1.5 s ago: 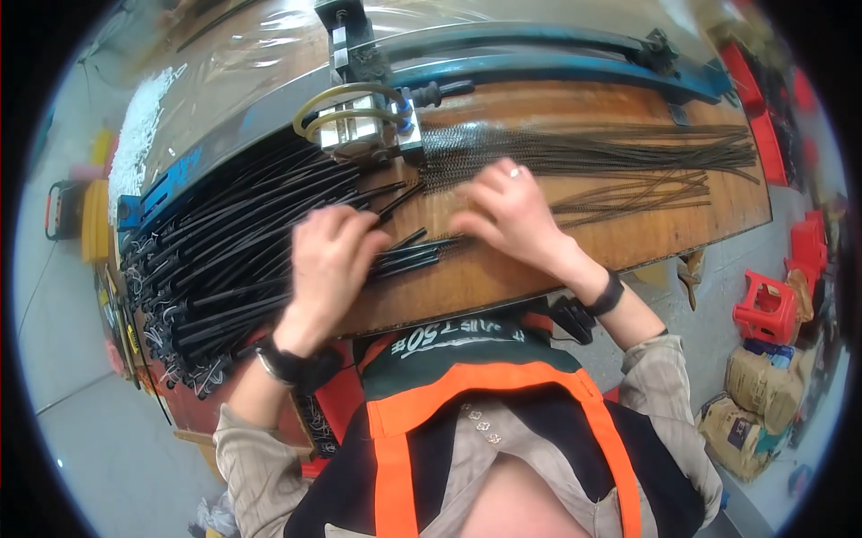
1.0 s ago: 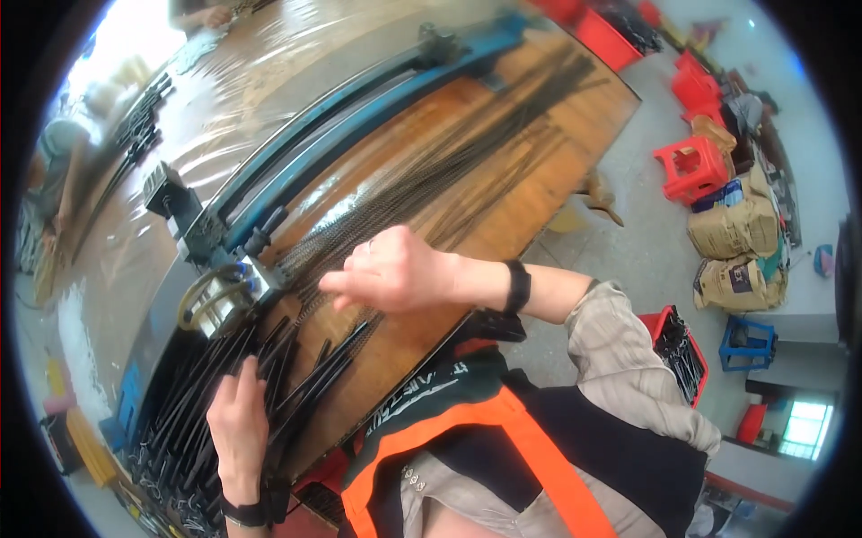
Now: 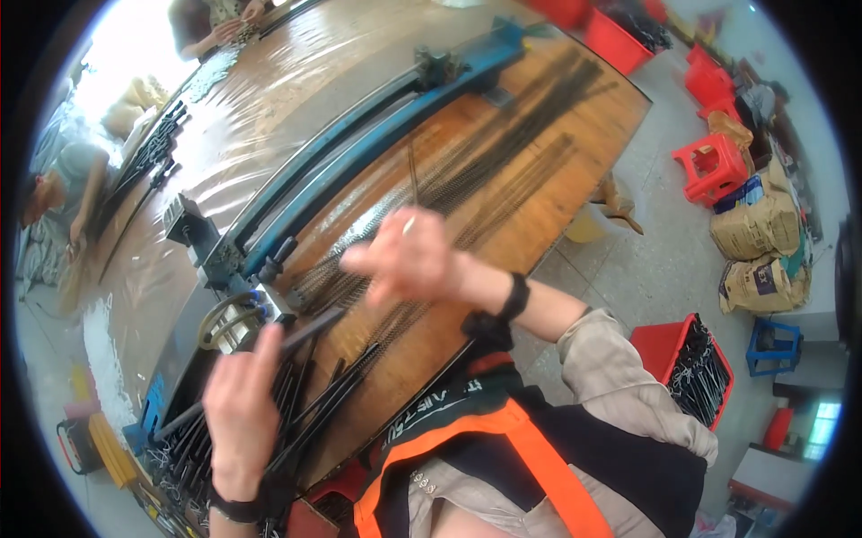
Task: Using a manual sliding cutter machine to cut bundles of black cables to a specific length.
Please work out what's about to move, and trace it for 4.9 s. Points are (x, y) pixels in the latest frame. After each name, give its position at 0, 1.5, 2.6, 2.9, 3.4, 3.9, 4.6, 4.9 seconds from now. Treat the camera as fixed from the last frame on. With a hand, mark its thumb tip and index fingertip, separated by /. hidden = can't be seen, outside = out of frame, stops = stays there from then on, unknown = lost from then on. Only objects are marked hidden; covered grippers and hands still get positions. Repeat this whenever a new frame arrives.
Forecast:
black rod with spring: (249, 366) (172, 369) (194, 319) (182, 334) (173, 328) (137, 291) stops
black rod with spring: hidden hidden hidden hidden hidden hidden (268, 411) (268, 380)
left hand: (241, 368)/(251, 325) (163, 383)/(155, 362) (196, 289)/(197, 293) (193, 287)/(191, 292) (191, 284)/(188, 287) (266, 395)/(255, 383) (273, 413)/(266, 389) (263, 381)/(264, 352)
right hand: (363, 273)/(355, 245) (354, 106)/(351, 105) (355, 152)/(331, 140) (336, 229)/(321, 217) (299, 243)/(287, 234) (370, 361)/(353, 348) (351, 319)/(352, 305) (356, 308)/(350, 286)

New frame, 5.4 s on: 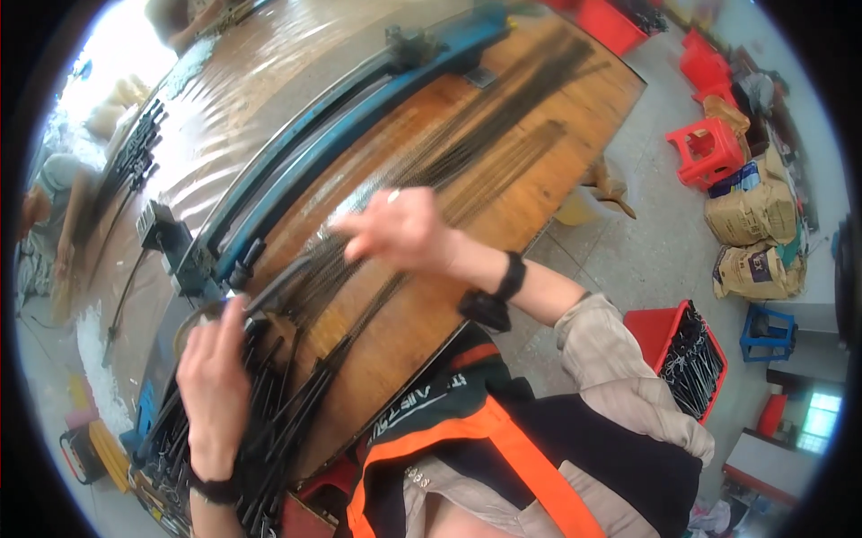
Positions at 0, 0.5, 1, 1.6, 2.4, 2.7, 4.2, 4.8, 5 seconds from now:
black rod with spring: (222, 330) (89, 410) (123, 456) (154, 352) (154, 354) (145, 363) (117, 306) stops
black rod with spring: hidden hidden hidden hidden hidden hidden (275, 422) (204, 348) (216, 347)
left hand: (230, 340)/(237, 299) (93, 397)/(80, 380) (132, 440)/(120, 430) (175, 309)/(175, 303) (183, 278)/(183, 287) (183, 288)/(184, 293) (297, 407)/(282, 384) (222, 352)/(221, 315) (237, 341)/(242, 311)
right hand: (340, 267)/(328, 236) (216, 222)/(215, 217) (171, 282)/(172, 278) (364, 70)/(361, 67) (373, 66)/(373, 62) (357, 95)/(336, 84) (323, 363)/(321, 347) (363, 224)/(360, 200) (347, 245)/(337, 219)

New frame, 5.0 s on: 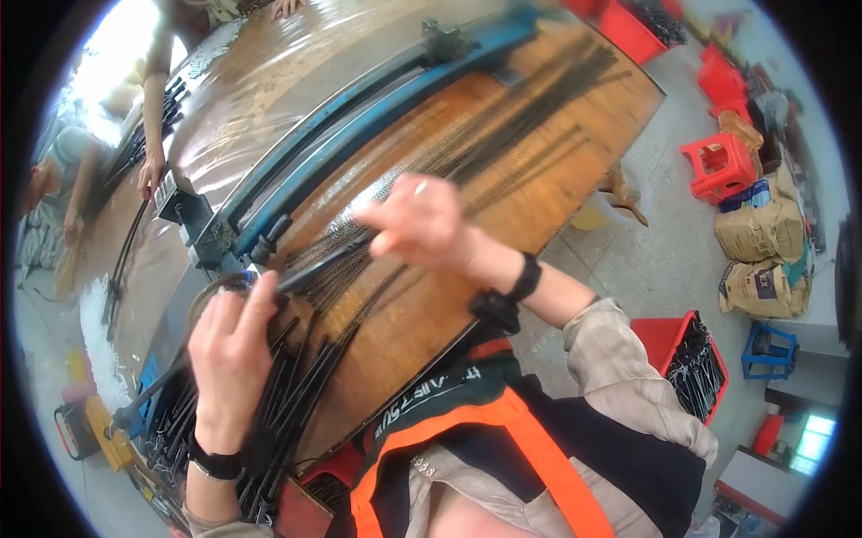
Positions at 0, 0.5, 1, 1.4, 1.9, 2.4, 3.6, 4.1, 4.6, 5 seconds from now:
black rod with spring: (236, 312) (81, 365) (135, 405) (145, 400) (141, 402) (176, 283) (176, 306) (161, 286) (148, 264) (138, 247)
black rod with spring: hidden hidden hidden hidden hidden hidden hidden hidden (270, 413) (247, 339)
left hand: (257, 310)/(267, 278) (78, 368)/(70, 356) (123, 416)/(111, 405) (129, 406)/(119, 397) (130, 407)/(121, 398) (190, 266)/(189, 262) (192, 263)/(188, 271) (156, 318)/(151, 322) (291, 386)/(287, 374) (262, 336)/(267, 295)
right hand: (381, 221)/(374, 195) (337, 153)/(333, 145) (165, 235)/(164, 230) (171, 234)/(171, 229) (211, 220)/(215, 228) (420, 50)/(417, 46) (315, 225)/(303, 215) (365, 342)/(349, 328) (361, 279)/(353, 276) (370, 255)/(363, 234)

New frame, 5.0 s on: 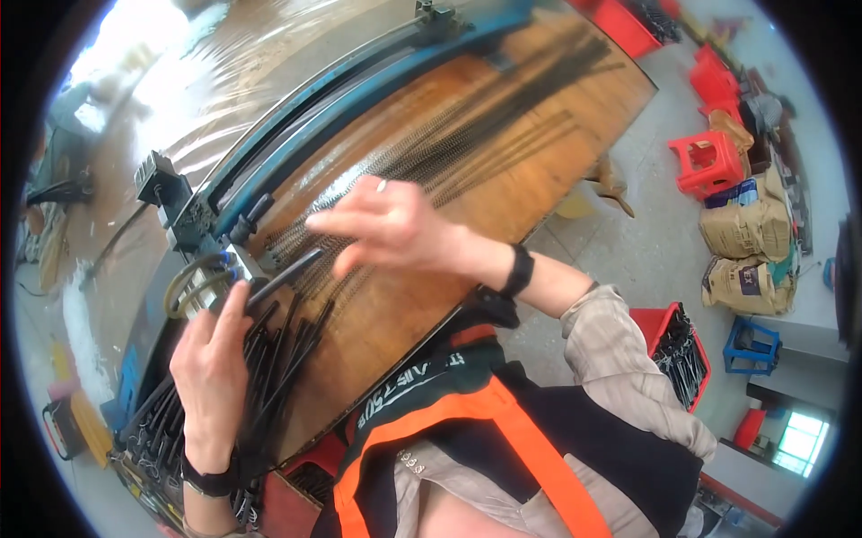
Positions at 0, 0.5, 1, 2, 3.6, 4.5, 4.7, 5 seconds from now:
black rod with spring: (215, 330) (67, 334) (108, 412) (142, 304) (127, 278) (127, 278) (127, 278) hidden
black rod with spring: hidden hidden hidden hidden hidden (158, 331) (124, 348) (64, 387)
left hand: (231, 326)/(234, 282) (71, 336)/(61, 315) (103, 412)/(89, 398) (172, 242)/(171, 250) (176, 332)/(161, 312) (183, 336)/(183, 306) (131, 344)/(125, 322) (69, 364)/(64, 358)
right hand: (340, 239)/(333, 216) (348, 133)/(342, 119) (156, 238)/(157, 229) (388, 40)/(391, 35) (321, 324)/(312, 318) (334, 211)/(321, 186) (344, 157)/(325, 142) (224, 173)/(220, 168)

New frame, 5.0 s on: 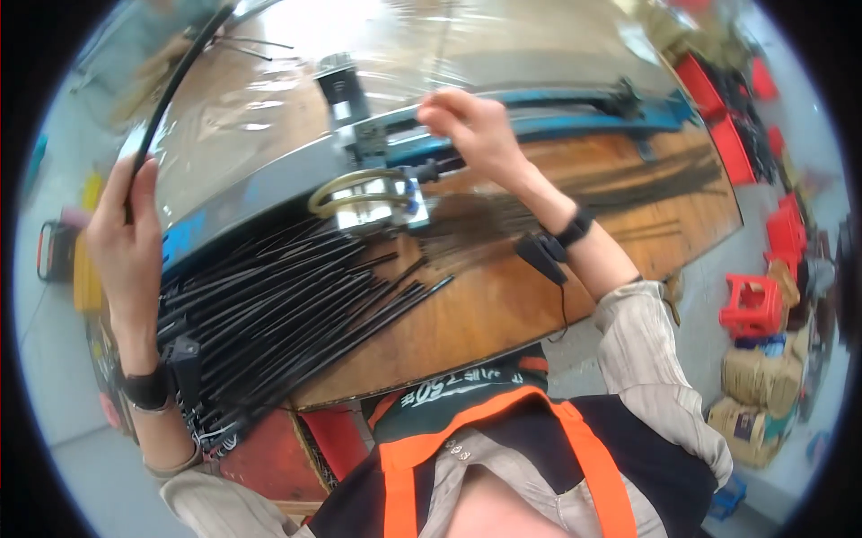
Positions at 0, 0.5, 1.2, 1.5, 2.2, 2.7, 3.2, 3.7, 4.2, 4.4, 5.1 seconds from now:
black rod with spring: (132, 188) (153, 249) (252, 168) (249, 176) (247, 178) (242, 165) (195, 162) (207, 159) stops
black rod with spring: hidden hidden hidden hidden hidden hidden hidden (308, 351) (379, 232) (416, 220) (140, 256)
left hand: (148, 173)/(143, 164) (154, 236)/(149, 231) (316, 140)/(301, 147) (323, 139)/(311, 147) (312, 139)/(302, 147) (323, 127)/(318, 129) (214, 159)/(216, 146) (363, 322)/(357, 305) (342, 249)/(360, 225) (338, 225)/(356, 204) (157, 250)/(151, 232)
right hand: (432, 116)/(429, 109) (314, 133)/(320, 132) (585, 94)/(587, 91) (581, 92)/(586, 88) (492, 175)/(486, 159) (462, 180)/(465, 167) (455, 292)/(435, 282) (457, 246)/(452, 238) (525, 214)/(532, 193) (529, 193)/(533, 173) (327, 114)/(329, 112)

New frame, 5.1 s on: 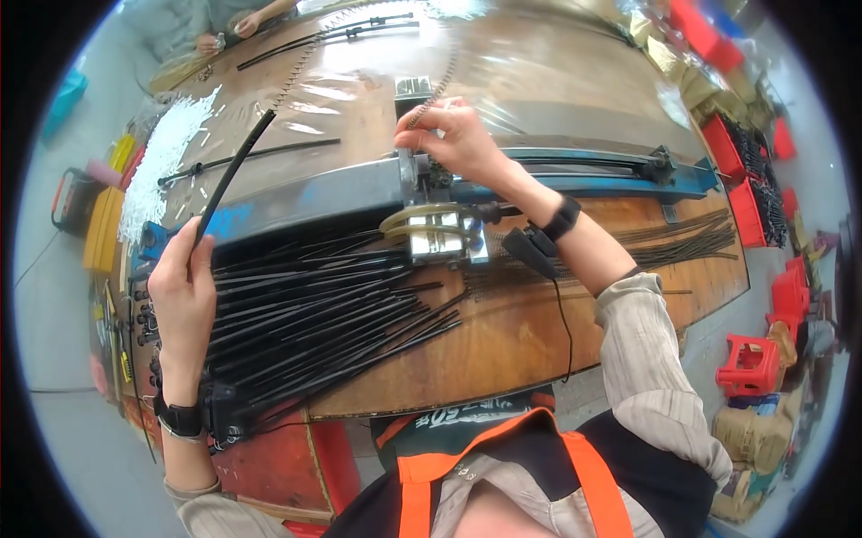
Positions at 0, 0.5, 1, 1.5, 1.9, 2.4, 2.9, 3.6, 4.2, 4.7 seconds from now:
black rod with spring: (195, 239) (211, 232) (292, 179) (293, 184) (281, 188) (269, 173) (264, 165) (257, 153) stops
black rod with spring: hidden hidden hidden hidden hidden hidden (362, 358) (398, 302) (205, 172) (197, 248)
left hand: (203, 235)/(198, 215) (228, 221)/(226, 203) (374, 164)/(361, 167) (374, 166)/(362, 172) (368, 162)/(356, 166) (369, 148)/(370, 137) (350, 285)/(353, 267) (399, 314)/(418, 290) (224, 167)/(219, 151) (209, 236)/(203, 223)
right hand: (398, 139)/(399, 137) (537, 138)/(530, 137) (623, 155)/(625, 153) (596, 174)/(591, 154) (534, 227)/(532, 210) (506, 222)/(506, 208) (460, 329)/(458, 314) (531, 284)/(534, 271) (505, 177)/(504, 166) (383, 141)/(385, 138)

